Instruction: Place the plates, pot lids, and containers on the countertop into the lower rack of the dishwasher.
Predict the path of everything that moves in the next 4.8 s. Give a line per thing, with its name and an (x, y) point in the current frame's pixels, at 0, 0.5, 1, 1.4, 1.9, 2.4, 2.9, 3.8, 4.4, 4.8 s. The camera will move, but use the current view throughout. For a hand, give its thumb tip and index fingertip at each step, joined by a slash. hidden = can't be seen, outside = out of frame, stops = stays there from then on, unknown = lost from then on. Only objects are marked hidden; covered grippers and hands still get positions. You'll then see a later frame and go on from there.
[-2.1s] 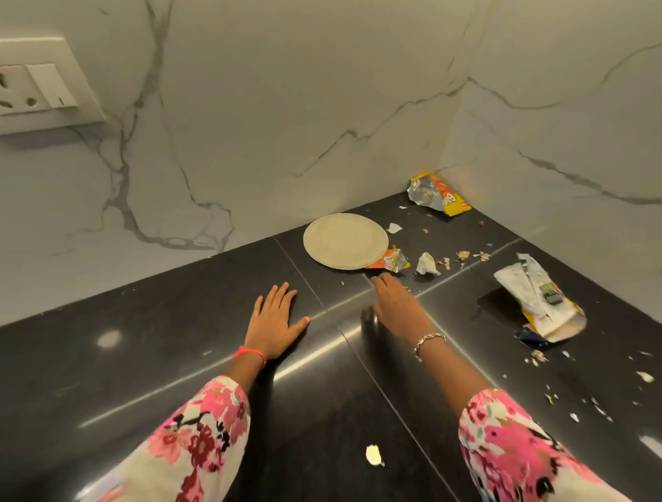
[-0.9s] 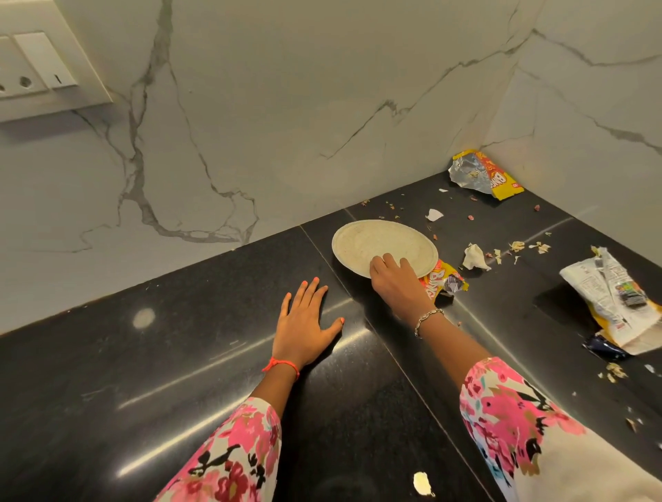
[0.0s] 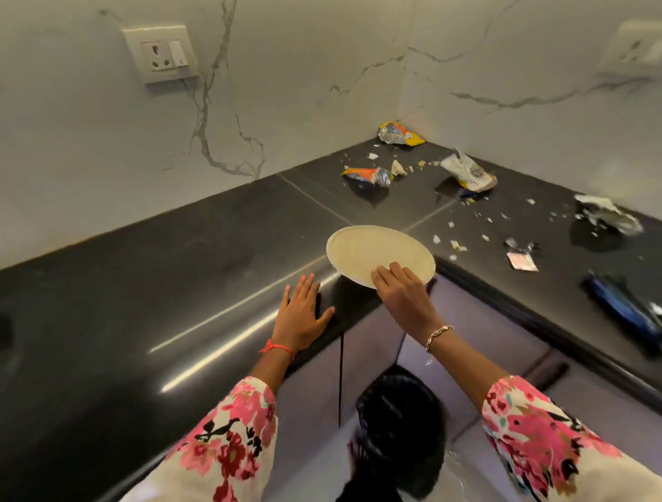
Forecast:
cream round plate: (380, 257) outside outside outside outside outside outside stops
left hand: (335, 307)/(318, 279) outside outside outside outside outside outside outside outside outside
right hand: (392, 301)/(382, 280) outside unknown

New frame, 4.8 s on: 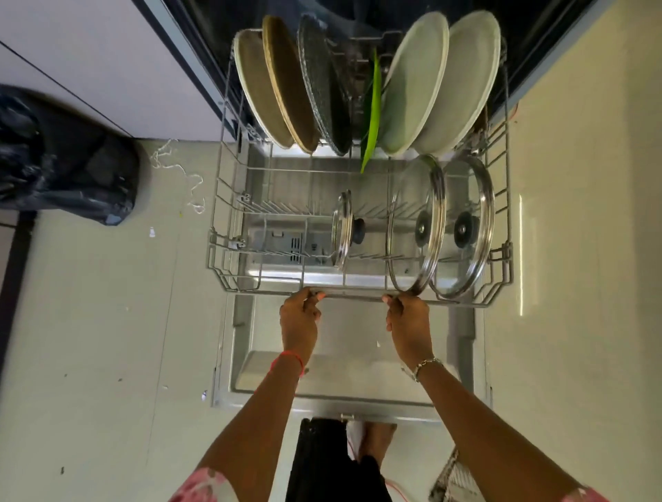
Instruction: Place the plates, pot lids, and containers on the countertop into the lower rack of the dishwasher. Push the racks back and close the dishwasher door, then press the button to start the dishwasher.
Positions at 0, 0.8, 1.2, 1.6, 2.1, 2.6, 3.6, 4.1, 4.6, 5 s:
lower wire dishwasher rack: (362, 181) (365, 21) (365, 8) (363, 9) (362, 49) (362, 49) (362, 49) hidden hidden hidden
silver dishwasher door: (354, 295) (354, 295) (354, 295) (354, 295) (354, 295) (354, 295) (374, 246) outside outside outside
left hand: (310, 298)/(323, 294) (326, 115)/(333, 119) (332, 83)/(334, 87) (333, 109)/(324, 82) (316, 237)/(314, 236) (324, 423)/(327, 420) (258, 404)/(267, 388) outside unknown
right hand: (390, 299)/(379, 305) (393, 111)/(393, 112) (392, 82)/(393, 87) (387, 102)/(398, 94) (385, 230)/(395, 220) (362, 430)/(359, 434) (501, 443)/(499, 434) unknown

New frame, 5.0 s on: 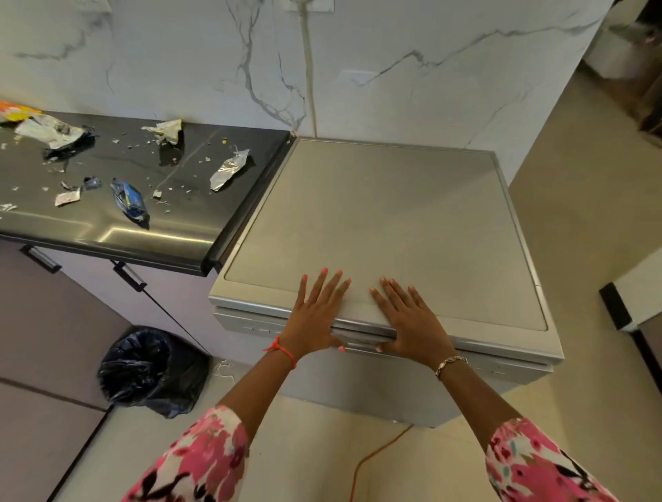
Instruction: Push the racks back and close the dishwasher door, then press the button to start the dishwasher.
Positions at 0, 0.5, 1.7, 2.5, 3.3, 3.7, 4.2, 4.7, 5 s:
silver dishwasher door: (378, 378) (329, 367) stops
left hand: (347, 345)/(348, 278) (341, 348)/(344, 293) (313, 160)/(311, 147) (313, 159)/(311, 145) (223, 310)/(231, 284) (234, 339)/(227, 309) (247, 325)/(230, 311) (249, 326)/(229, 313) (252, 325)/(230, 316)
right hand: (377, 356)/(375, 289) (383, 362)/(378, 298) (315, 3)/outside (311, 41)/outside (280, 297)/(285, 311) (254, 360)/(264, 342) (260, 335)/(262, 317) (267, 337)/(262, 320) (291, 344)/(282, 332)

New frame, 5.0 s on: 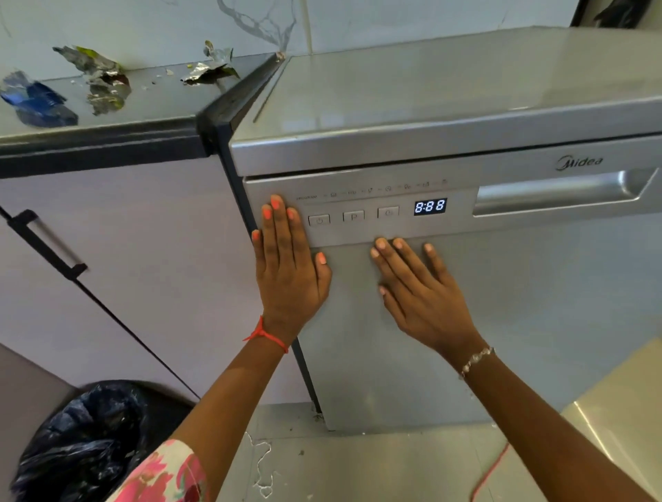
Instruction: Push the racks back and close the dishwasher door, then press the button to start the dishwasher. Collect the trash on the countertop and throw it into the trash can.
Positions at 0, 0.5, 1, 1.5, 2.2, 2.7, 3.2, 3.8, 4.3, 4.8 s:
silver foil wrapper: (209, 64) (209, 64) (209, 64) (209, 64) (209, 64) (204, 63) (152, 64) outside outside outside
long blue wrapper: (35, 99) (35, 99) (35, 99) (35, 99) (35, 99) (35, 99) (35, 99) (26, 96) outside outside
left hand: (314, 244)/(281, 207) (313, 250)/(281, 219) (315, 249)/(285, 213) (301, 293)/(293, 229) outside outside outside outside outside outside
right hand: (383, 281)/(375, 243) (376, 283)/(371, 249) (377, 284)/(372, 250) (410, 356)/(390, 285) (142, 31)/(162, 54) (171, 62)/(215, 55) (132, 47)/(149, 43) (17, 106)/(37, 87) outside (92, 62)/(90, 56)

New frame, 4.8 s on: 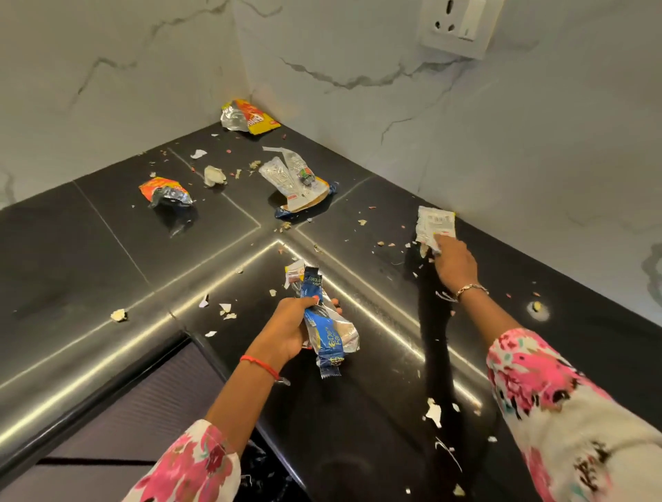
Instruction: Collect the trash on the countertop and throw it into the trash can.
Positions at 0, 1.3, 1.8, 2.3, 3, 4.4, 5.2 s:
long blue wrapper: (324, 333) (139, 275) (140, 259) (130, 268) (105, 258) (120, 225) (159, 192)
small white and yellow wrapper: (434, 228) (157, 236) (133, 203) (137, 216) hidden hidden hidden
dark blue and silver wrapper: (290, 212) (283, 197) (148, 217) (162, 236) hidden hidden (197, 168)
large torn white wrapper: (294, 180) (294, 180) (294, 180) (300, 173) (104, 198) (125, 190) (136, 159)
orange and yellow Bingo packet: (165, 191) (165, 191) (165, 191) (165, 191) (165, 191) (121, 148) (160, 162)
left hand: (317, 304)/(330, 304) (141, 240)/(151, 237) (107, 204)/(132, 203) (130, 241)/(137, 231) (98, 233)/(100, 220) (107, 191)/(115, 192) (156, 164)/(160, 167)
right hand: (439, 254)/(438, 234) (287, 192)/(291, 197) (116, 220)/(125, 230) (250, 186)/(276, 153) (97, 200)/(90, 189) (129, 162)/(114, 151) (233, 134)/(240, 110)

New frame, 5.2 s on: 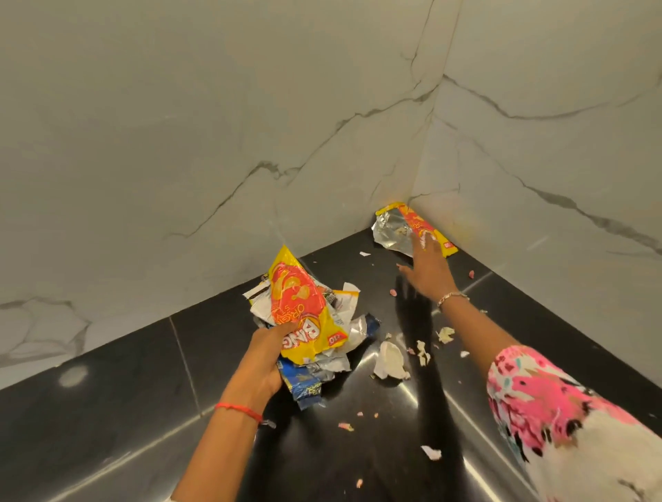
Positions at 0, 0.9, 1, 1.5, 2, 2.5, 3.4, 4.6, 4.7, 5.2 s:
long blue wrapper: (302, 381) outside outside hidden hidden outside outside hidden hidden hidden
dark blue and silver wrapper: (358, 330) outside outside hidden hidden hidden hidden hidden hidden hidden
orange and yellow Bingo packet: (302, 308) outside outside outside hidden hidden hidden hidden hidden hidden
yellow Bingo packet with foil showing: (412, 230) (310, 432) outside outside hidden outside outside stops
left hand: (303, 325)/(304, 323) (302, 476)/(325, 485) outside outside unknown
right hand: (401, 265)/(416, 231) outside outside unknown

